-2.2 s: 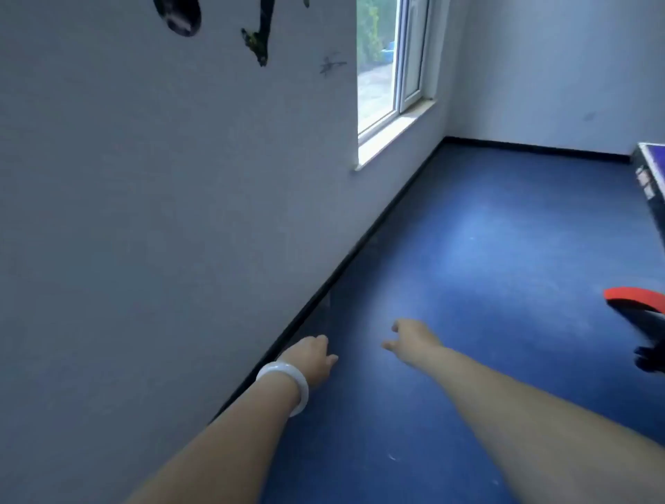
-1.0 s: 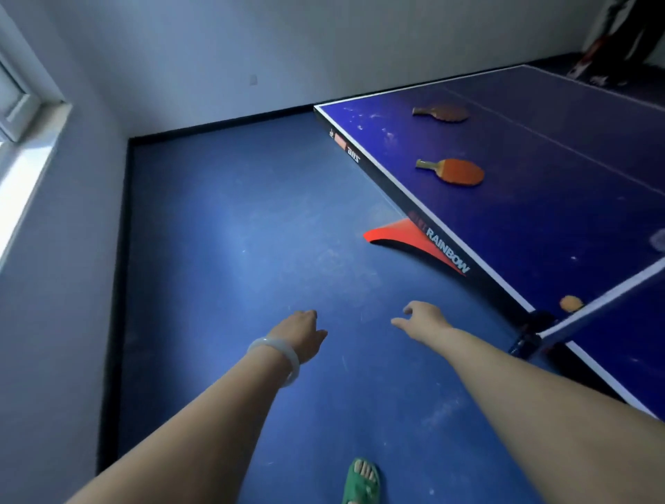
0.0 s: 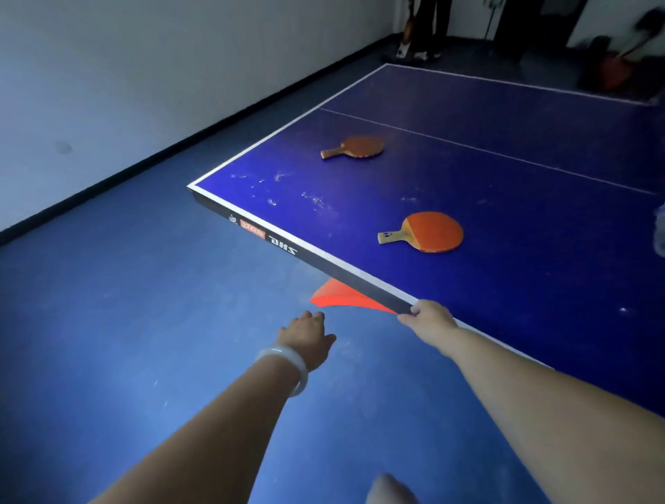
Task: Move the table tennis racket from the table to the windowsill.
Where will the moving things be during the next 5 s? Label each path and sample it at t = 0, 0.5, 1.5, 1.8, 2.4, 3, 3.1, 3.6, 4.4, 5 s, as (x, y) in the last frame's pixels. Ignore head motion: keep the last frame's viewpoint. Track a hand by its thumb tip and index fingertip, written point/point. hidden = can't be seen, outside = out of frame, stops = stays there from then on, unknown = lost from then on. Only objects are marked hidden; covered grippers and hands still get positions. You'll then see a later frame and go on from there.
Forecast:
bright red table tennis racket: (429, 232) (429, 232) (429, 232) (425, 229) (387, 187) (372, 172) (375, 172) (377, 177) (392, 233) (403, 472)
dark red table tennis racket: (359, 147) (359, 147) (359, 147) (359, 147) (359, 147) (359, 147) (359, 147) (357, 154) (368, 195) (408, 364)
left hand: (332, 332)/(319, 316) (328, 240)/(321, 232) (346, 218)/(356, 200) (346, 223)/(354, 198) (338, 209)/(346, 192) (334, 162)/(330, 146) (339, 159)/(333, 143) (332, 160)/(331, 155) (335, 195)/(332, 192) (359, 339)/(364, 331)
right hand: (402, 314)/(415, 314) (378, 249)/(392, 248) (385, 226)/(406, 243) (388, 229)/(399, 240) (367, 198)/(370, 204) (352, 179)/(356, 183) (352, 177)/(356, 183) (352, 183)/(353, 186) (354, 241)/(352, 239) (327, 454)/(330, 453)

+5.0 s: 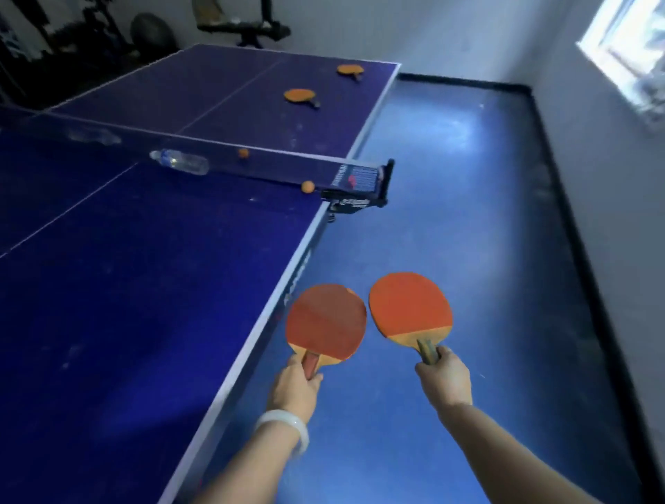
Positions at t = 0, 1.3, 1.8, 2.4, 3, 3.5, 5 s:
bright red table tennis racket: (410, 311) outside outside outside outside outside outside
dark red table tennis racket: (325, 325) outside outside outside outside outside outside
left hand: (317, 372)/(306, 369) outside outside outside outside outside outside
right hand: (427, 371)/(427, 367) outside outside outside outside outside outside

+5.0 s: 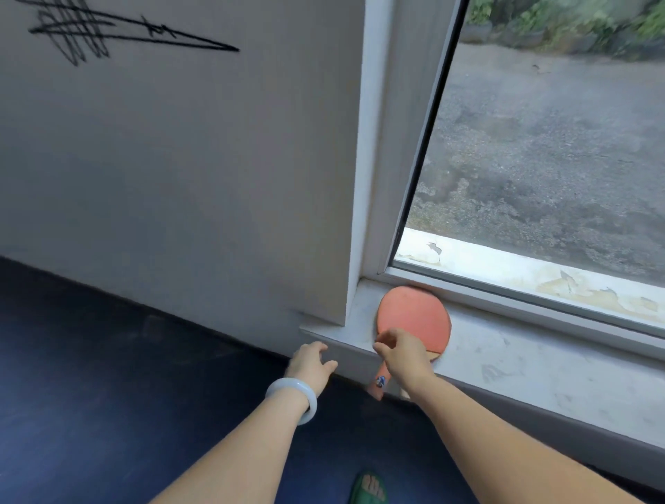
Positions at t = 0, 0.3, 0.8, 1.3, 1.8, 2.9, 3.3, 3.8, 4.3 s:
left hand: (332, 359)/(325, 343) (260, 371)/(253, 358) outside outside outside unknown
right hand: (376, 342)/(377, 340) (305, 350)/(307, 351) outside outside outside unknown

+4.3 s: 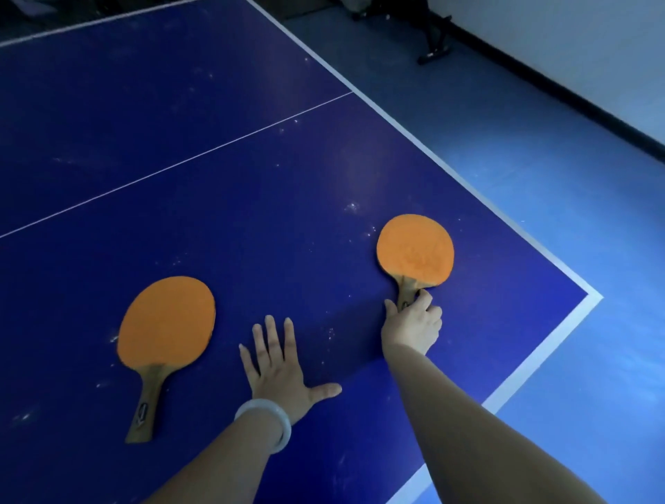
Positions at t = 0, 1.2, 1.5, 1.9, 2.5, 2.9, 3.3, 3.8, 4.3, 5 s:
orange table tennis racket: (415, 253) (271, 334) (273, 335) (264, 335) (378, 396) outside hidden hidden hidden hidden
orange table tennis racket: (165, 328) (168, 327) (175, 322) (182, 328) (271, 362) outside outside hidden hidden hidden
left hand: (344, 381)/(279, 319) (177, 391)/(131, 384) (172, 386)/(138, 377) (167, 393)/(149, 398) (248, 443)/(229, 455) outside outside unknown
right hand: (388, 301)/(421, 296) (272, 417)/(273, 424) (270, 415)/(273, 423) (261, 414)/(267, 427) (353, 484)/outside outside unknown

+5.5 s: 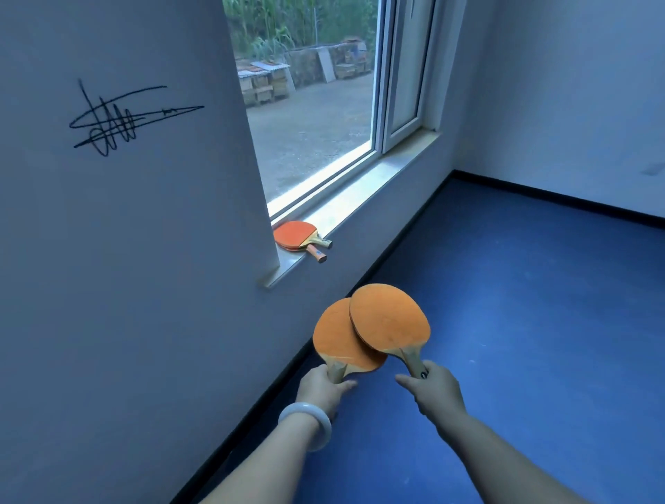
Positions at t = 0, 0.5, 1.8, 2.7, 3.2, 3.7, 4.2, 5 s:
orange table tennis racket: (390, 320) (383, 242) (301, 221) (294, 228) stops
orange table tennis racket: (341, 338) (354, 258) (291, 228) (304, 241) (308, 241) stops
left hand: (351, 381)/(339, 387) (367, 287)/(357, 294) (313, 238)/(310, 240) (310, 248)/(301, 250) (315, 248)/(299, 249) (316, 249)/(301, 248) (315, 249)/(300, 248) (308, 246)/(300, 246)
right hand: (398, 378)/(422, 386) (401, 275)/(418, 274) (326, 228)/(328, 225) (314, 239)/(319, 241) (311, 239)/(320, 244) (314, 237)/(322, 240) (314, 237)/(322, 240) (314, 231)/(320, 230)

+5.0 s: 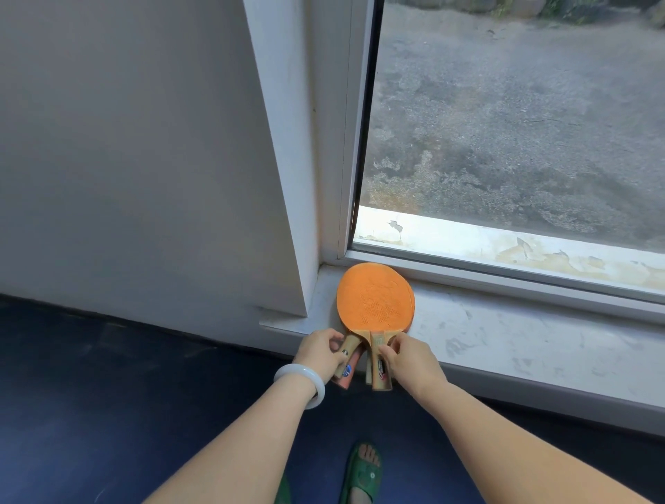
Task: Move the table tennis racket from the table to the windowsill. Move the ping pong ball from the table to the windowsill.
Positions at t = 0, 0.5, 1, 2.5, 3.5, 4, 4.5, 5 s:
orange table tennis racket: (375, 301) (352, 297) (352, 297) hidden hidden hidden hidden hidden
orange table tennis racket: (348, 348) (329, 374) hidden hidden hidden hidden hidden hidden
left hand: (342, 352)/(342, 335) (259, 358)/(257, 348) outside unknown
right hand: (380, 343)/(388, 354) (293, 348)/(299, 344) outside/(8, 451) unknown

